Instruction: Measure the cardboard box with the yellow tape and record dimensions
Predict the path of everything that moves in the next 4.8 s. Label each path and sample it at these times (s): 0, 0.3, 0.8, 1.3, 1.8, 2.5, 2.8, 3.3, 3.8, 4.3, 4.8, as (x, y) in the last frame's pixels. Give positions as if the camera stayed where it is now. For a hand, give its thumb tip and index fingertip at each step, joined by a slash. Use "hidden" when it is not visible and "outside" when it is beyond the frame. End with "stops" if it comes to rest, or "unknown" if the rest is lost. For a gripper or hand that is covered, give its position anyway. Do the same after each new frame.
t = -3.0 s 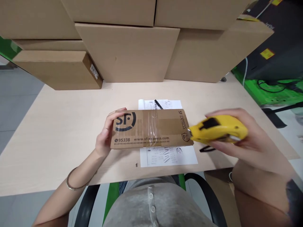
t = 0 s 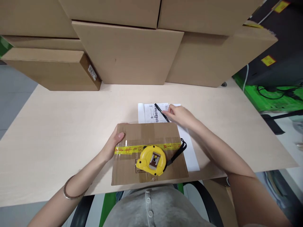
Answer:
black pen: (162, 113) (174, 105) (190, 111) (190, 109) (190, 109) (191, 108) stops
right hand: (164, 112)/(172, 115) (169, 107)/(173, 112) (170, 112)/(176, 112) (169, 112)/(178, 113) (170, 113)/(178, 113) (171, 113)/(179, 113) stops

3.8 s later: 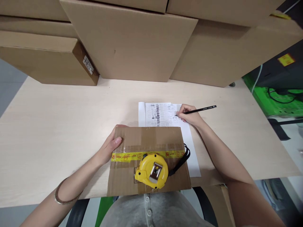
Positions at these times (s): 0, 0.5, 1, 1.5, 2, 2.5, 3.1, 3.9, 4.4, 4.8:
small SF Express cardboard box with yellow tape: (149, 160) (149, 160) (149, 159) (149, 158) (149, 158) (151, 159) (149, 158) (150, 157) (147, 167) (148, 160)
yellow tape measure: (153, 170) (153, 170) (153, 170) (153, 170) (154, 171) (120, 156) (209, 151) (127, 158) (196, 205) (183, 178)
black pen: (196, 110) (197, 110) (197, 109) (178, 107) (178, 110) stops
left hand: (121, 136)/(127, 131) (121, 136)/(127, 131) (121, 136)/(127, 130) (121, 135)/(128, 129) (107, 146)/(122, 139) (101, 140)/(120, 131) (113, 153)/(122, 141) (101, 145)/(120, 138) (146, 218)/(151, 183) (146, 183)/(177, 195)
right hand: (174, 113)/(183, 115) (176, 114)/(184, 114) (175, 113)/(184, 114) (175, 112)/(181, 119) (151, 194)/(154, 149) (117, 171)/(108, 148) (201, 159)/(199, 145) (133, 162)/(118, 155) (192, 204)/(186, 206) (185, 185)/(176, 184)

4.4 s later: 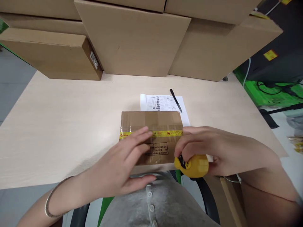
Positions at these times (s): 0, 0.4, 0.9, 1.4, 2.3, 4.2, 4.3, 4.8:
small SF Express cardboard box with yellow tape: (151, 137) (152, 137) (153, 137) (153, 136) (152, 136) (154, 131) (154, 132) (155, 129)
yellow tape measure: (193, 165) (182, 148) (172, 97) (179, 102) (201, 119) (119, 127) (127, 127) (215, 119)
left hand: (152, 176)/(155, 147) (150, 156)/(177, 162) (153, 158)/(180, 161) (153, 157)/(181, 161) (114, 111)/(128, 109) (92, 121)/(118, 120) (106, 126)/(119, 120) (116, 128)/(119, 122)
right hand: (190, 164)/(185, 164) (184, 153)/(177, 151) (172, 101)/(164, 96) (184, 107)/(172, 104) (201, 118)/(195, 122) (118, 139)/(110, 132) (125, 136)/(114, 131) (221, 125)/(216, 111)

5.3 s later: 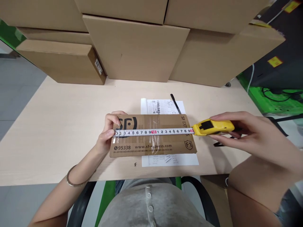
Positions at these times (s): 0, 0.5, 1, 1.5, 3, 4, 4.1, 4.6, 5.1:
small SF Express cardboard box with yellow tape: (152, 135) (154, 137) (152, 142) (151, 146) (148, 144) stops
yellow tape measure: (214, 127) (123, 128) (171, 140) (155, 143) (152, 141) stops
black pen: (176, 105) (176, 105) (176, 105) (176, 105) (191, 109) (193, 110) stops
left hand: (114, 132)/(116, 126) (112, 156)/(121, 127) unknown
right hand: (217, 135)/(211, 119) (125, 137)/(113, 123) (166, 147)/(161, 125) (157, 140)/(155, 124) (172, 114)/(179, 116) (172, 114)/(180, 116) (172, 114)/(180, 116) stops

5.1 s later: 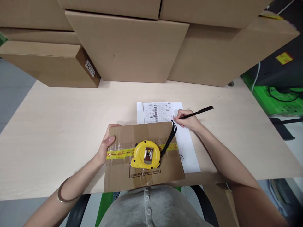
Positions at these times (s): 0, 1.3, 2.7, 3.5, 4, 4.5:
small SF Express cardboard box with yellow tape: (143, 156) (143, 155) (145, 156) (144, 155) (146, 154) (140, 163)
yellow tape measure: (147, 154) (147, 154) (116, 152) (196, 146) (140, 149) (174, 179)
black pen: (194, 113) (193, 111) (171, 119) stops
left hand: (116, 136)/(119, 129) (116, 136)/(119, 129) (104, 147)/(116, 131) (108, 150)/(117, 135) (108, 148)/(117, 134) (127, 181)/(130, 149)
right hand: (171, 119)/(181, 120) (172, 119)/(181, 121) (112, 164)/(100, 149) (192, 154)/(188, 141) (140, 159)/(130, 146) (172, 188)/(162, 183)

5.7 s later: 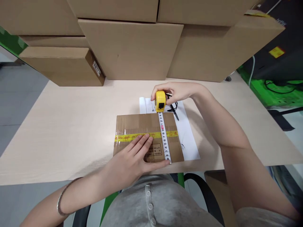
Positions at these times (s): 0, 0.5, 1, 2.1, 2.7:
small SF Express cardboard box with yellow tape: (148, 138) (147, 139) hidden (148, 133) (147, 129)
yellow tape measure: (160, 101) (173, 145) (190, 120) (113, 121) (207, 118)
right hand: (164, 105)/(154, 102) (178, 147)/(166, 145) (186, 122)/(182, 120) (110, 132)/(109, 121) (198, 127)/(198, 116)

